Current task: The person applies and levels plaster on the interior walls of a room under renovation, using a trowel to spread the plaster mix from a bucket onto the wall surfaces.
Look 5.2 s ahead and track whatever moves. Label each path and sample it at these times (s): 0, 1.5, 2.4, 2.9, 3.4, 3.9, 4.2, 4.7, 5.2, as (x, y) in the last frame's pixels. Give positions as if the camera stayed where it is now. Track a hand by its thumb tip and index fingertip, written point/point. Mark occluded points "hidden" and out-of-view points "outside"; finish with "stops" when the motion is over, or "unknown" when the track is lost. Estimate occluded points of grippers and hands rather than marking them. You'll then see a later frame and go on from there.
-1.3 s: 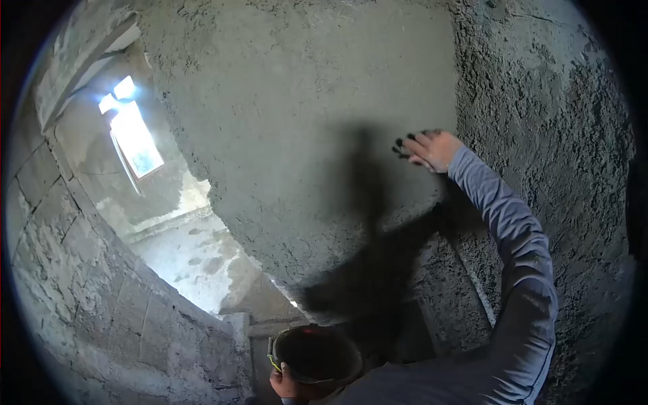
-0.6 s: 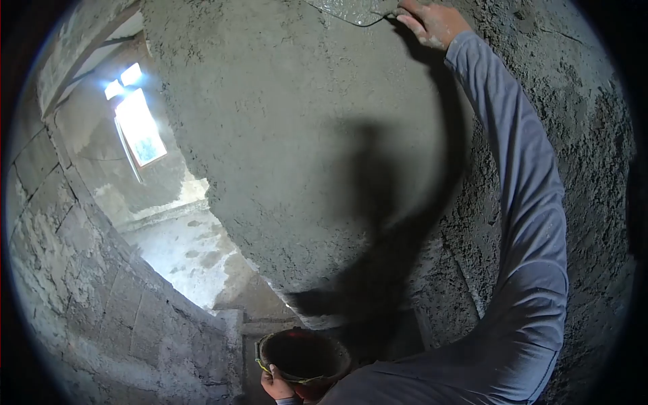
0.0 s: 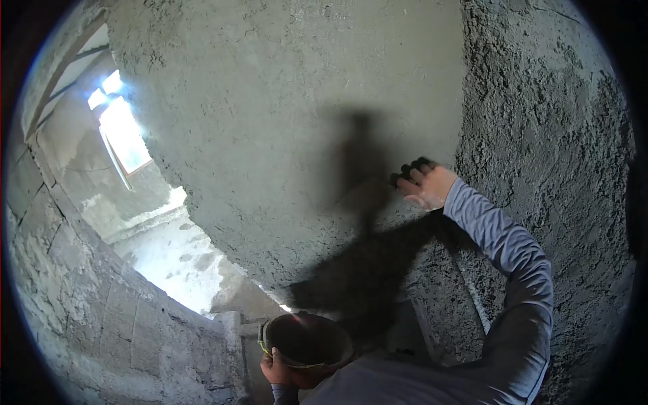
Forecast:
red bucket with yellow handle: (307, 346) (297, 378) (298, 371) (299, 372) (293, 375) (296, 367) (300, 363) (313, 352) (310, 365)
metal plastering trowel: (371, 190) (355, 98) (358, 85) (326, 60) (372, 40) (355, 182) (359, 11) (350, 197) hidden
left hand: (274, 348)/(281, 352) (264, 381)/(271, 387) (264, 371)/(271, 373) (265, 372)/(273, 374) (259, 379)/(267, 385) (262, 373)/(269, 375) (267, 361)/(273, 366) (279, 356)/(285, 357) (280, 366)/(284, 367)
right hand: (409, 199)/(400, 179) (388, 126)/(398, 117) (423, 100)/(431, 86) (372, 89)/(387, 79) (390, 75)/(406, 78) (393, 187)/(394, 172) (398, 43)/(409, 40) (387, 214)/(386, 198) (430, 384)/(436, 382)

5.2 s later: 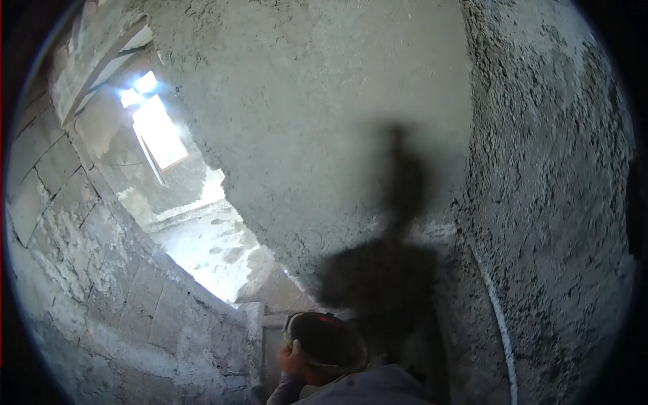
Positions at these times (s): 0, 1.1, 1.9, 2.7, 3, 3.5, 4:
red bucket with yellow handle: (325, 345) outside (280, 398) (291, 392) (263, 397) (279, 391) (302, 377)
metal plastering trowel: hidden (384, 389) (293, 372) (297, 377) (265, 386) (304, 371) (295, 359)
left hand: (296, 343)/(299, 346) outside (241, 384)/(248, 394) (255, 368)/(260, 382) (217, 366)/(218, 383) (223, 356)/(231, 372) (278, 343)/(265, 354)
right hand: (442, 380)/(448, 378) (391, 403)/(402, 398) (328, 390)/(321, 378) (309, 394)/(306, 382) (288, 398)/(281, 392) (338, 396)/(331, 385) (317, 385)/(310, 373)

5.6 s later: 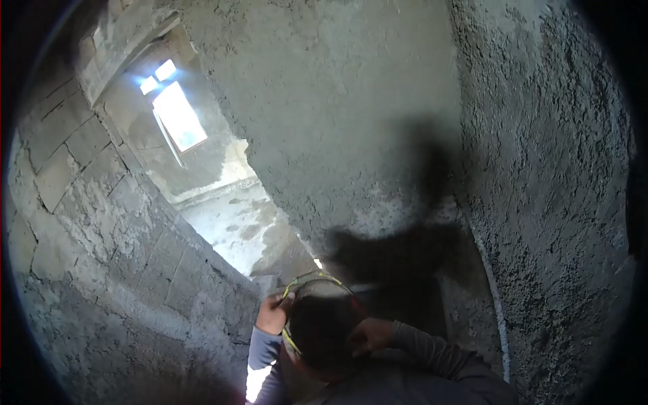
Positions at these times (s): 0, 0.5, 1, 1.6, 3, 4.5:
red bucket with yellow handle: (324, 326) (310, 329) (306, 330) (282, 311) (324, 308) (330, 289)
metal plastering trowel: (339, 339) (329, 337) (318, 322) (311, 285) (419, 262) (393, 3)
left hand: (292, 295)/(290, 309) (278, 303)/(276, 317) (261, 304)/(268, 308) (250, 290)/(252, 305) (296, 293)/(294, 306) (295, 289)/(297, 293)
right hand: (356, 352)/(348, 344) (347, 349)/(343, 335) (365, 320)/(360, 311) (370, 280)/(367, 267) (420, 291)/(434, 280) (420, 17)/(423, 10)

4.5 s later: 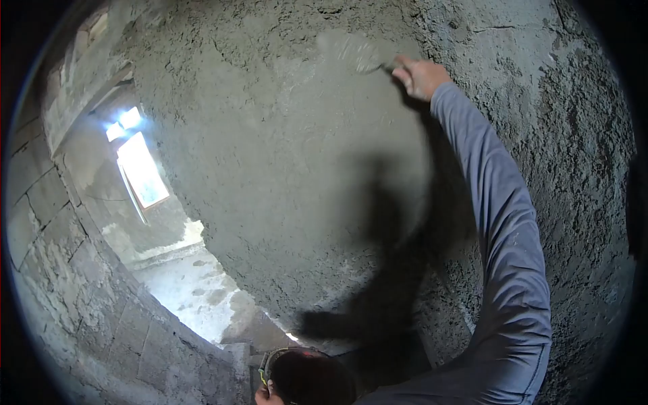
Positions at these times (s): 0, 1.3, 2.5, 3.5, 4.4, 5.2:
red bucket with yellow handle: (309, 378) (322, 371) (220, 394) (276, 401) outside outside
metal plastering trowel: (362, 58) hidden (244, 376) (283, 399) outside outside
left hand: (272, 381)/(274, 383) (288, 370)/(294, 378) (195, 372)/(195, 378) (253, 364)/(254, 369) (343, 393)/(334, 396) (348, 400)/(343, 401)
right hand: (394, 74)/(396, 65) (433, 374)/(434, 376) (264, 404)/(263, 393) outside outside outside

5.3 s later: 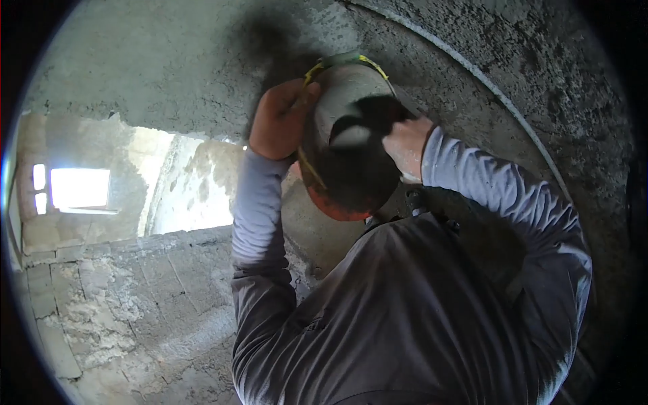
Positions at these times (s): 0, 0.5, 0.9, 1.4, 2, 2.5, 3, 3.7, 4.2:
red bucket with yellow handle: (348, 139) (299, 193) (239, 178) (231, 169) (227, 123) (253, 77) (254, 106) (236, 162) (218, 157)
metal plastering trowel: (356, 136) (328, 217) (250, 191) (240, 163) (236, 90) outside outside (294, 99) (225, 150)
left hand: (314, 89)/(316, 100) (290, 138)/(287, 140) (191, 174)/(202, 183) (180, 164)/(194, 168) (167, 118)/(180, 111) (194, 105)/(209, 100) (206, 138)/(226, 148) (196, 182)/(209, 188) (165, 172)/(178, 177)
right hand: (402, 160)/(401, 151) (337, 219)/(328, 213) (280, 198)/(262, 180) (293, 170)/(280, 148) (310, 58)/(293, 32) outside outside (332, 115)/(329, 93) (267, 166)/(253, 153)

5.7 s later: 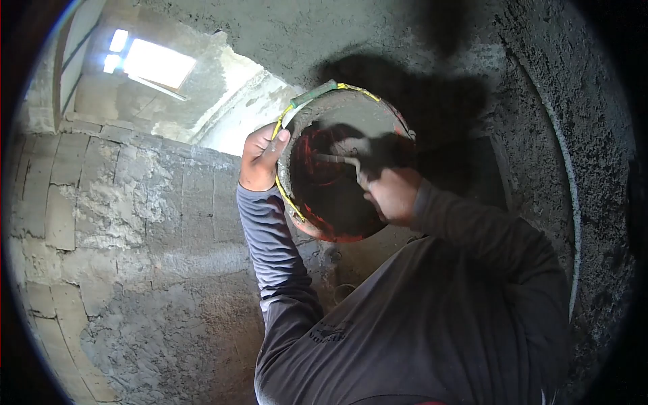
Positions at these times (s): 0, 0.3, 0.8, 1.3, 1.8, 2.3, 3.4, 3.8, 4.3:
red bucket with yellow handle: (345, 164) (351, 163) (366, 149) (378, 197) (375, 178) (403, 139) (434, 103) (405, 130) (379, 157)
metal plastering trowel: (346, 161) (360, 138) (378, 139) (397, 215) (383, 183) (428, 163) hidden outside (475, 38)
left hand: (285, 132)/(281, 149) (294, 127)/(290, 144) (325, 110)/(320, 129) (371, 146)/(368, 150) (340, 143)/(345, 150) (348, 103)/(352, 121) (363, 91)/(375, 116) (341, 127)/(353, 147) (333, 152)/(337, 173)
right hand: (376, 199)/(374, 183) (392, 184)/(386, 165) (403, 169)/(405, 163) (400, 221)/(404, 225) (402, 213)/(388, 192) (452, 191)/(438, 162) unknown

